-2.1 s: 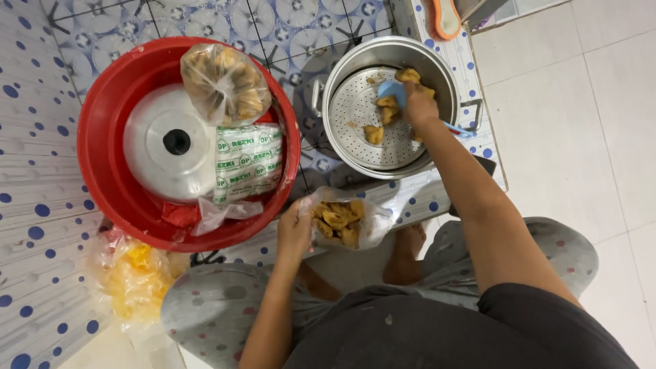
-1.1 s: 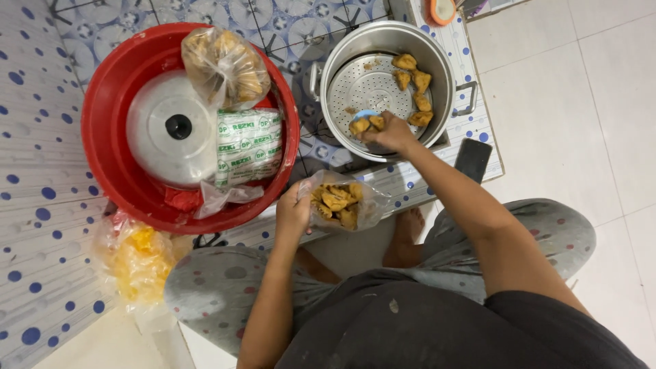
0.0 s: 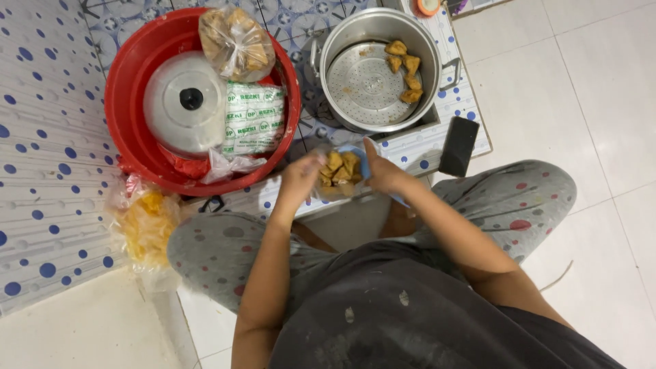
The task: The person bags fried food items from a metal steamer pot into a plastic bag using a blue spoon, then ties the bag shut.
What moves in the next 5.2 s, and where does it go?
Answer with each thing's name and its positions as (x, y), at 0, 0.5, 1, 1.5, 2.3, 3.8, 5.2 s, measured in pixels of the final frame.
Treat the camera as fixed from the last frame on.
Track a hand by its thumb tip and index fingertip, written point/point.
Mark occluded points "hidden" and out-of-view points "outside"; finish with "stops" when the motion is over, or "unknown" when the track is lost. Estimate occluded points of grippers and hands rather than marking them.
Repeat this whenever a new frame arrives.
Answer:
blue plastic spoon: (367, 168) (391, 151) (416, 153) (410, 140) (402, 24) (361, 42) (361, 42)
clear plastic bag of fried food: (338, 171) (343, 169) (347, 167) (352, 169) (344, 142) stops
handful of fried food pieces: (409, 74) (409, 74) (409, 74) (409, 74) (409, 74) (409, 74) (380, 57)
left hand: (319, 163)/(323, 162) (325, 163)/(324, 157) (323, 156)/(328, 156) (335, 171)/(338, 170) (349, 157)/(353, 158) stops
right hand: (367, 184)/(368, 141) (371, 165)/(392, 146) (386, 157)/(392, 157) (413, 150)/(409, 140) (408, 50)/(398, 24) (397, 60)/(392, 51) (372, 65)/(376, 50)

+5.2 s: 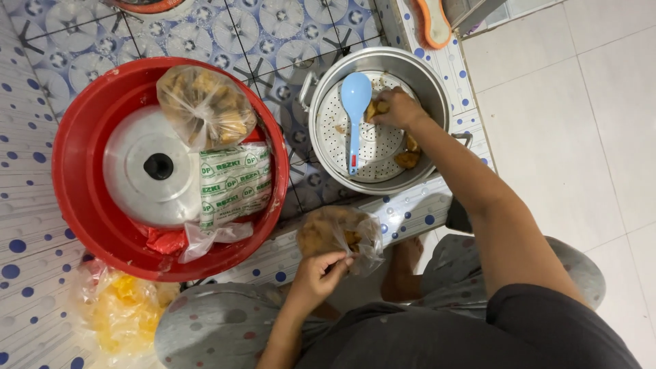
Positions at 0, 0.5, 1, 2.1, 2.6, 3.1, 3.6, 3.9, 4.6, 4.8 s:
clear plastic bag of fried food: (339, 237) (342, 240) (343, 245) (344, 248) (350, 243) (346, 245) (346, 243) (348, 247) (353, 260) (364, 278)
handful of fried food pieces: (381, 109) (405, 136) (412, 146) (411, 142) (369, 165) (347, 238) hidden hidden hidden hidden
single fried food piece: hidden hidden hidden (381, 116) (381, 116) (381, 116) (379, 108) (378, 139) hidden hidden
left hand: (350, 263)/(357, 261) (351, 263)/(353, 254) (352, 259)/(358, 254) (355, 260)/(359, 256) (326, 238)/(330, 230) (322, 243)/(324, 230) (321, 244)/(325, 227) (323, 245)/(328, 230) (324, 272)/(318, 270) (337, 284)/(336, 286)
right hand: (373, 124)/(376, 103) (409, 138)/(400, 119) (405, 160)/(396, 132) (397, 141)/(393, 119) (372, 177)/(342, 157) (345, 242)/(342, 221) (375, 115)/(380, 103) (377, 142)/(370, 133) (399, 262)/(399, 257) (403, 274)/(405, 274)

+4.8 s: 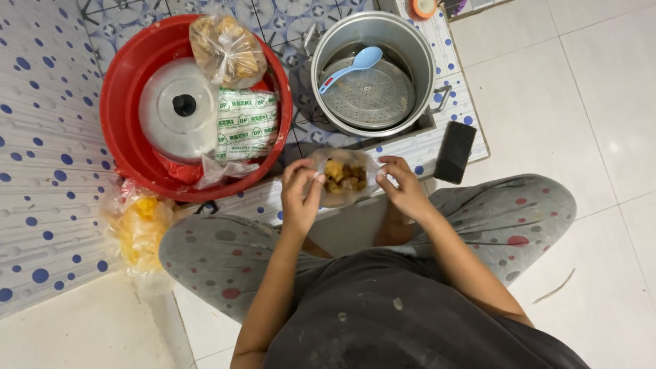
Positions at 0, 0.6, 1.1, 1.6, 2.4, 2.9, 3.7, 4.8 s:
clear plastic bag of fried food: (344, 176) (343, 182) (364, 200) (345, 195) (338, 187) stops
left hand: (321, 176)/(319, 178) (327, 175)/(325, 161) (346, 189)/(346, 167) (331, 181)/(324, 181) (338, 176)/(326, 177) (330, 178)/(325, 179) (345, 187)/(346, 178) (339, 182)/(339, 179)
right hand: (379, 177)/(380, 178) (356, 171)/(356, 164) (346, 190)/(343, 173) (339, 185)/(334, 179) (338, 195)/(339, 189) (340, 182)/(347, 180) (356, 183)/(361, 186) (344, 176)/(344, 172)

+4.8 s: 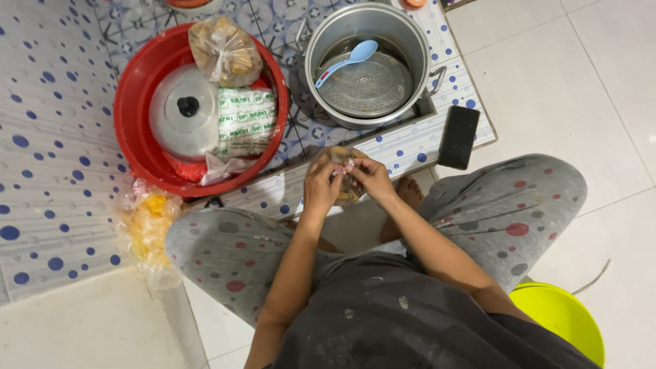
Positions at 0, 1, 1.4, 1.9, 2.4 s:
left hand: (342, 172)/(341, 169) (339, 173)/(340, 170) (336, 174)/(337, 172) (323, 173)/(322, 170) (285, 150)/(259, 139)
right hand: (347, 168)/(347, 165) (341, 175)/(340, 171) (341, 180)/(343, 174) (350, 181)/(348, 181) (407, 149)/(425, 131)

